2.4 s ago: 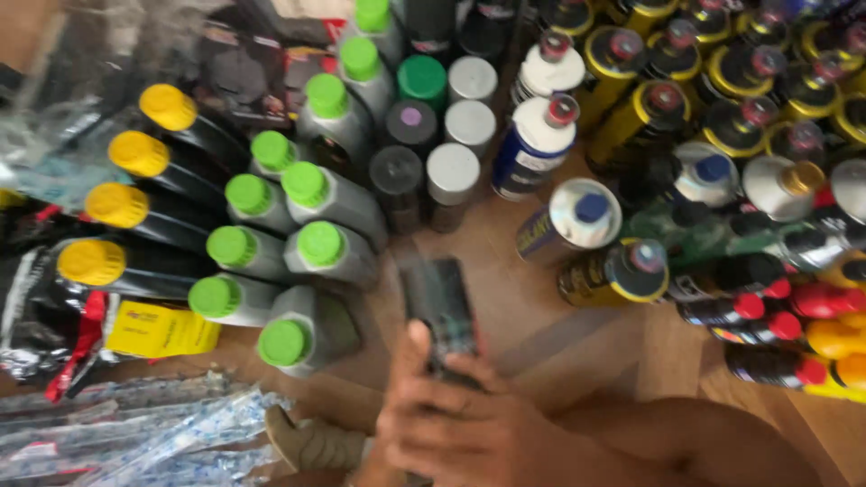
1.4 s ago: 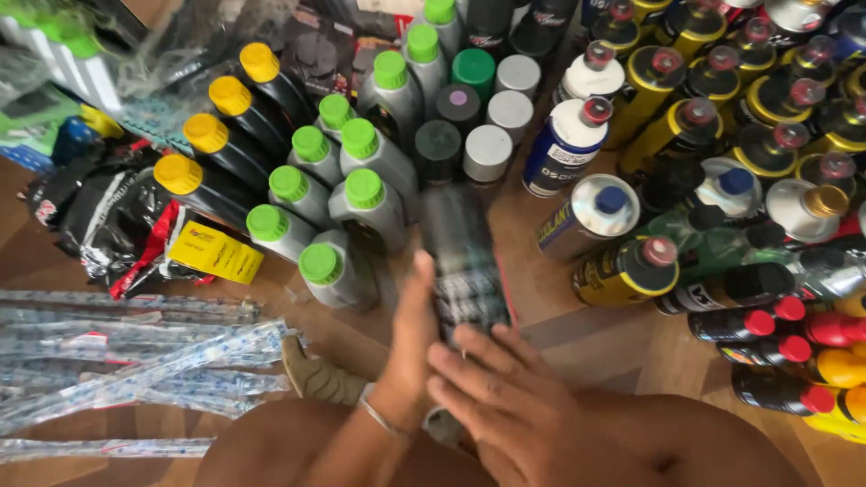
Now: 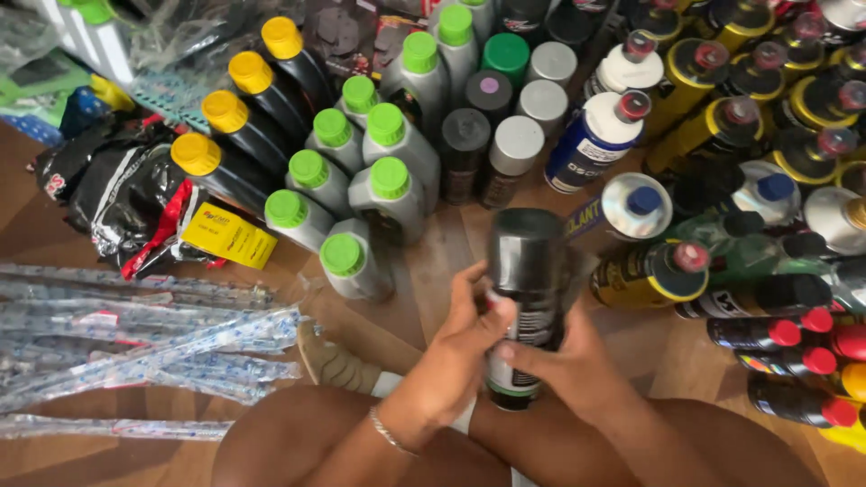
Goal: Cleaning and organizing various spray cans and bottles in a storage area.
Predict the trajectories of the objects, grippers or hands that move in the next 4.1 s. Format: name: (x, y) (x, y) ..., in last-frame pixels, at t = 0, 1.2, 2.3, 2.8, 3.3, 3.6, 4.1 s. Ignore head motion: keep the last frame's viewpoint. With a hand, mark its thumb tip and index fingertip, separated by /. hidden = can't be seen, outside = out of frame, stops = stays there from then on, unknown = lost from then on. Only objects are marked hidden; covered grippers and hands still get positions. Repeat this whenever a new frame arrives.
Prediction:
black-capped CVT spray can with white and green label: (522, 308) (605, 268) (493, 291) (490, 292) (498, 312) stops
olive-grey wiping cloth: (575, 271) hidden (624, 302) (636, 299) (529, 387) (543, 372) (522, 374)
left hand: (502, 307)/(492, 265) (459, 256)/(462, 233) (455, 268)/(509, 281) (454, 267)/(502, 282) (489, 294)/(523, 305) (480, 290)/(519, 300) (478, 297)/(515, 308)
right hand: (503, 349)/(519, 282) (652, 257)/(560, 244) (665, 281)/(648, 265) (685, 292)/(675, 268) (531, 368)/(485, 326) (572, 380)/(494, 321) (550, 369)/(495, 319)

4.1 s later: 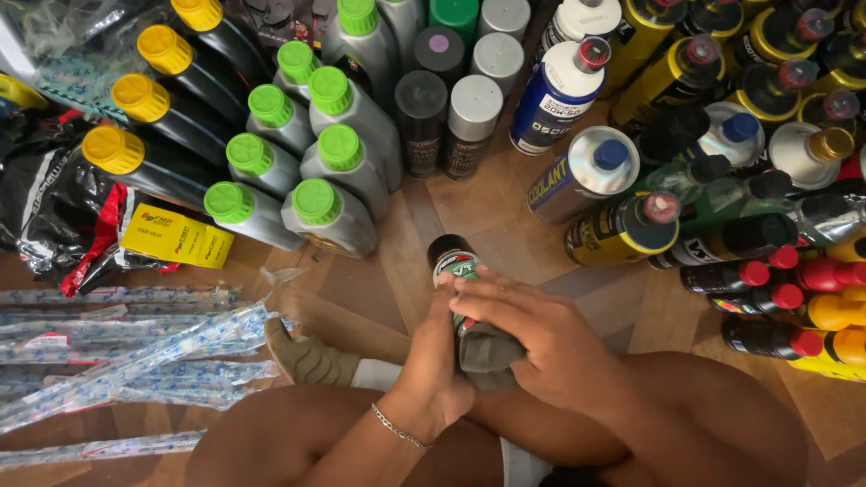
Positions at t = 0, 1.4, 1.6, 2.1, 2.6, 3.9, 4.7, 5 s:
black-capped CVT spray can with white and green label: (464, 295) (429, 170) (433, 178) (426, 169) (435, 158) (407, 159) stops
olive-grey wiping cloth: (490, 354) (628, 218) (629, 221) (612, 224) outside hidden (686, 239) (597, 279)
left hand: (442, 277)/(482, 284) (442, 192)/(427, 117) (429, 193)/(437, 123) (415, 168)/(428, 113) (422, 198)/(451, 124) (502, 377)/(512, 307) (535, 404)/(529, 303) (552, 419)/(541, 307)
right hand: (520, 346)/(458, 300) (613, 202)/(592, 193) (609, 208)/(592, 197) (595, 215)/(581, 198) outside unknown

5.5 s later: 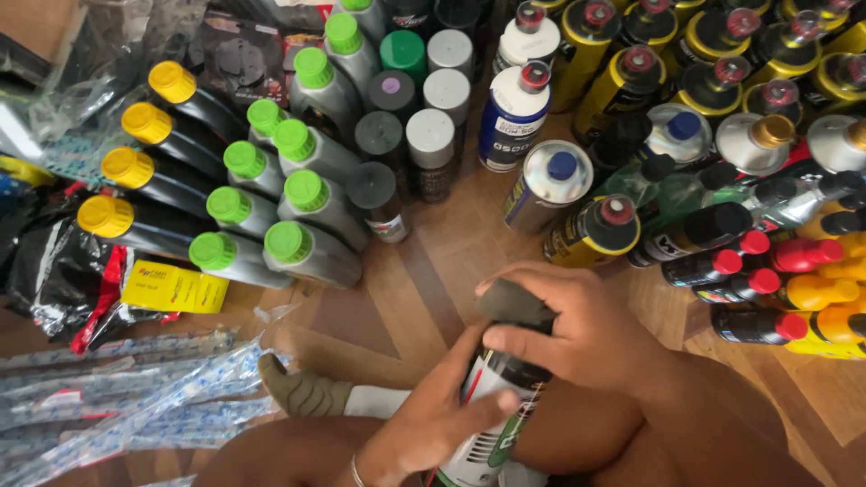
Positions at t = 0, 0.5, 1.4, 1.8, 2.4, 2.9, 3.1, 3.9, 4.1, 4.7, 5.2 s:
black-capped CVT spray can with red straw: (492, 403) (499, 388) (409, 316) (433, 333) (452, 337) (442, 335) (438, 335) (472, 375) (476, 282) (430, 204) (443, 175)
olive-grey wiping cloth: (516, 306) (542, 253) (437, 350) (459, 337) (492, 304) (491, 304) (489, 303) (552, 276) (489, 246) (434, 195) (759, 153)
left hand: (514, 402)/(502, 322) (474, 349)/(509, 299) (375, 293)/(393, 258) (406, 318)/(391, 252) (444, 367)/(408, 258) (440, 366)/(397, 255) (439, 367)/(390, 253) (445, 366)/(464, 286) (389, 290)/(379, 236) (395, 280)/(394, 259) (410, 285)/(412, 259)
right hand: (494, 339)/(487, 292) (531, 254)/(509, 250) (449, 409)/(417, 368) (457, 364)/(440, 338) (483, 317)/(476, 287) (470, 353)/(480, 267) (465, 368)/(481, 259) (527, 323)/(491, 245) (469, 288)/(465, 222) (426, 224)/(422, 153) (750, 169)/(770, 121)

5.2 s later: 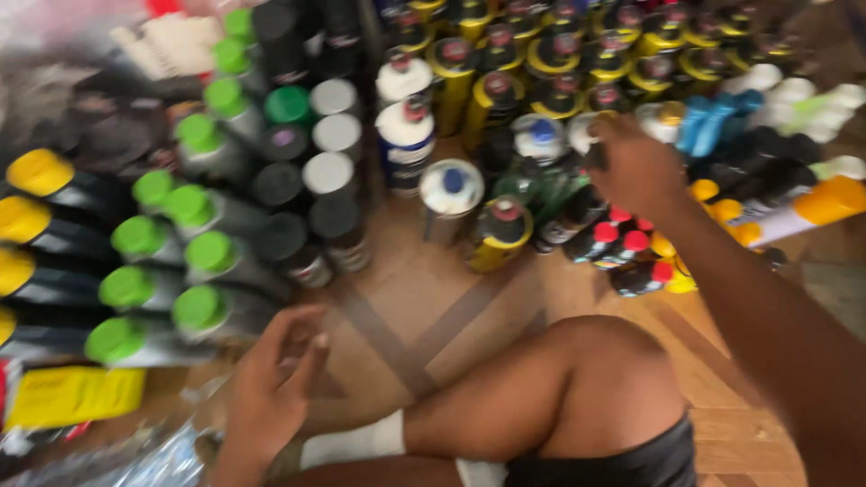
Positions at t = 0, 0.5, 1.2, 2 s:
black spray can with dark label: hidden (719, 168) (724, 169) (756, 136)
left hand: (323, 338)/(321, 311) (326, 352)/(324, 328) (315, 367)/(312, 351) (349, 361)/(347, 340)
right hand: (593, 170)/(595, 130) (783, 189)/(823, 179) (737, 169)/(788, 139) (767, 127)/(796, 116)

